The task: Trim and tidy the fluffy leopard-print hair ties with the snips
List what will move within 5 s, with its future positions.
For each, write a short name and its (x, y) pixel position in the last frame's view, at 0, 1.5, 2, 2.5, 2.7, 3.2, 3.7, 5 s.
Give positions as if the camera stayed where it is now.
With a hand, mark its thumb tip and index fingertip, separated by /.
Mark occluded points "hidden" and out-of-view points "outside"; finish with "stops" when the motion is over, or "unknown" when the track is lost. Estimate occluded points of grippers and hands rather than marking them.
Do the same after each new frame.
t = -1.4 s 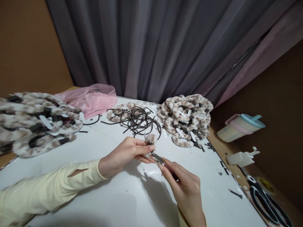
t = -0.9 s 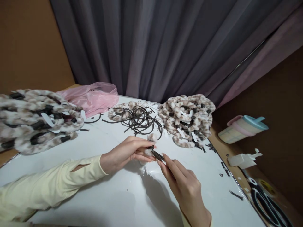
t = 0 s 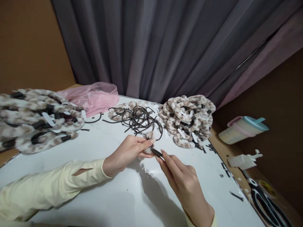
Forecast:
pink thread snips: (161, 156) (155, 143) (152, 142) (152, 137) (152, 137) (158, 139) (158, 139) (197, 168)
fluffy leopard-print hair tie: (149, 144) (146, 136) (143, 134) (143, 131) (142, 130) (146, 133) (145, 131) (157, 169)
left hand: (157, 140)/(156, 151) (152, 129)/(154, 140) (151, 127)/(150, 136) (152, 125)/(150, 134) (152, 126)/(150, 133) (153, 127)/(153, 135) (154, 128)/(151, 133) (148, 165)/(160, 164)
right hand: (161, 162)/(161, 151) (155, 146)/(153, 149) (152, 144)/(150, 147) (151, 139)/(149, 142) (150, 138)/(151, 145) (157, 140)/(160, 151) (157, 139)/(160, 150) (158, 161)/(156, 166)

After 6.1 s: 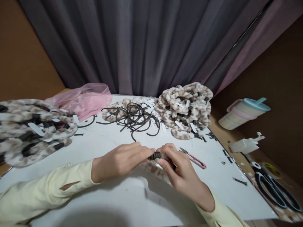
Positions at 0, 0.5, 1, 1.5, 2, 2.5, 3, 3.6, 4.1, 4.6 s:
fluffy leopard-print hair tie: (155, 164) (151, 165) (155, 160) (152, 162) (155, 157) (152, 155) (150, 157) (153, 157) (148, 154) (144, 165)
left hand: (144, 159)/(159, 152) (148, 155)/(157, 155) (144, 163)/(158, 154) (145, 154)/(156, 158) (146, 155)/(159, 143) (140, 140)/(143, 142) (141, 133)/(137, 144) (150, 157)/(155, 168) (146, 136)/(144, 157) (150, 137)/(165, 180)
right hand: (159, 157)/(157, 161) (164, 162)/(152, 157) (159, 157)/(158, 166) (167, 160)/(155, 158) (160, 153)/(158, 160) (163, 158)/(158, 160) (158, 159)/(156, 162) (151, 158)/(151, 163) (154, 152)/(150, 149) (153, 164)/(146, 170)

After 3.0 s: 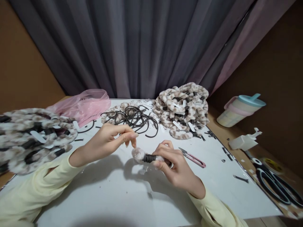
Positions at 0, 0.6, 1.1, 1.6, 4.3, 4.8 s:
fluffy leopard-print hair tie: (148, 158) (151, 158) (146, 155) (142, 166) stops
left hand: (135, 134)/(133, 145) (143, 157)/(149, 167) (140, 137)/(139, 157) (145, 138)/(159, 179) unknown
right hand: (154, 159)/(153, 162) (149, 159)/(148, 164) (151, 153)/(147, 150) (148, 164)/(142, 171) (144, 140)/(139, 135) (142, 145)/(138, 140)

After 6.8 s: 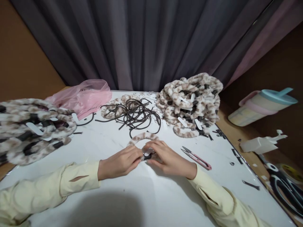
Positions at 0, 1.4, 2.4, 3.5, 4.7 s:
fluffy leopard-print hair tie: (145, 148) (140, 160) (144, 158) (144, 160) (143, 161)
left hand: (140, 160)/(144, 159) (132, 156)/(142, 156) (138, 155)/(140, 156) (137, 160)/(142, 159) (137, 160)/(142, 163)
right hand: (150, 161)/(144, 150) (147, 167)/(139, 159) (149, 166)/(144, 158) (147, 162)/(137, 155) (145, 164)/(139, 160)

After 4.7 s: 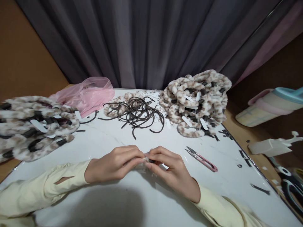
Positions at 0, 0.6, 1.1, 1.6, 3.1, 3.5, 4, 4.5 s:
left hand: (140, 160)/(145, 163) (139, 153)/(143, 155) (140, 170)/(152, 162) (142, 159)/(145, 162) (141, 156)/(141, 164) (141, 161)/(143, 164) (139, 159)/(141, 165) (142, 161)/(143, 166)
right hand: (149, 165)/(142, 161) (146, 168)/(144, 150) (147, 167)/(149, 166) (156, 163)/(148, 164) (152, 162)/(147, 160) (153, 162)/(148, 156) (159, 162)/(149, 160) (155, 163)/(150, 162)

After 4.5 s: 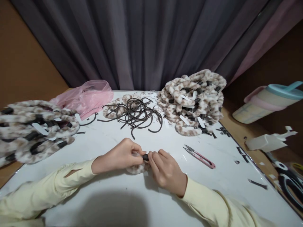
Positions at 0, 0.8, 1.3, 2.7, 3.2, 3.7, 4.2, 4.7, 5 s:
fluffy leopard-print hair tie: (143, 162) (143, 156) (146, 152) (147, 154) (147, 156) stops
left hand: (140, 159)/(142, 164) (140, 160)/(145, 158) (147, 157)/(148, 152) (148, 161)/(141, 158) (144, 156)/(135, 160) (151, 168)/(138, 160) stops
right hand: (152, 161)/(148, 160) (156, 161)/(147, 151) (153, 158)/(148, 147) (155, 152)/(152, 157) (152, 153)/(152, 162) (160, 160)/(152, 162) stops

